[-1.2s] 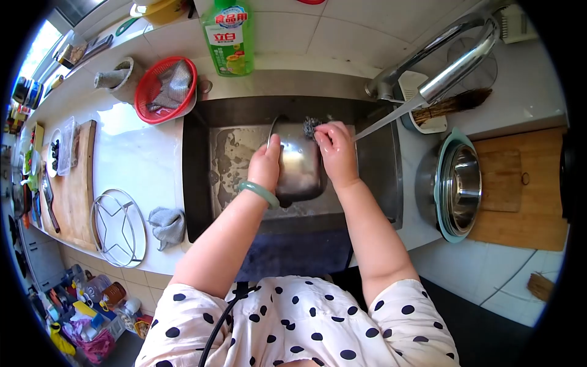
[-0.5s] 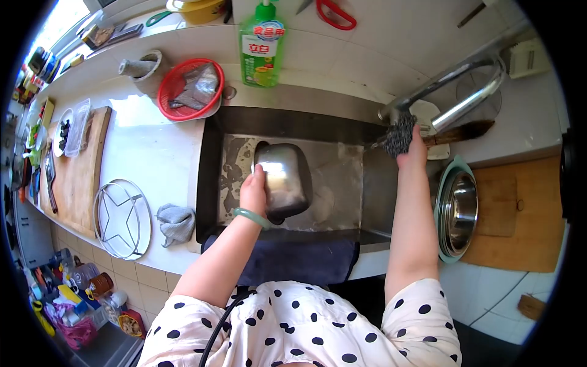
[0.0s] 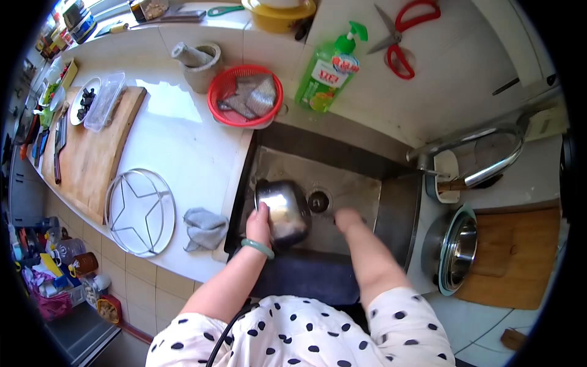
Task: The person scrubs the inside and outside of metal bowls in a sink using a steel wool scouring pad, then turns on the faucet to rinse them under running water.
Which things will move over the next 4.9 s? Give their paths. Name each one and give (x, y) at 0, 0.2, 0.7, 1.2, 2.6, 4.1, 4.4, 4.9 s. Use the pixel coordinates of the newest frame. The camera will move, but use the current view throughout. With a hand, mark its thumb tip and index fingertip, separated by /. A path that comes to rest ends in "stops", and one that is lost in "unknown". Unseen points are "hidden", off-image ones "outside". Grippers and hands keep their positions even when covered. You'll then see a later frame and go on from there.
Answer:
stainless steel bowl: (283, 213) (282, 216) (287, 217) (286, 217) (333, 238) (311, 180) (316, 185) (312, 210)
steel wool scouring pad: (361, 171) (334, 168) (371, 65) (369, 65) (366, 208) (372, 233) (310, 265) (364, 243)
left hand: (262, 201)/(271, 205) (263, 205)/(273, 208) (272, 204)/(280, 211) (273, 203)/(283, 209) (301, 201)/(318, 225) (242, 178)/(267, 174) (245, 187)/(271, 181) (256, 188)/(276, 184)
right hand: (341, 203)/(339, 201) (335, 165)/(340, 162) (364, 28)/(363, 44) (363, 32)/(359, 45) (360, 232)/(353, 228) (367, 243)/(368, 240) (318, 280)/(317, 277) (356, 264)/(354, 258)

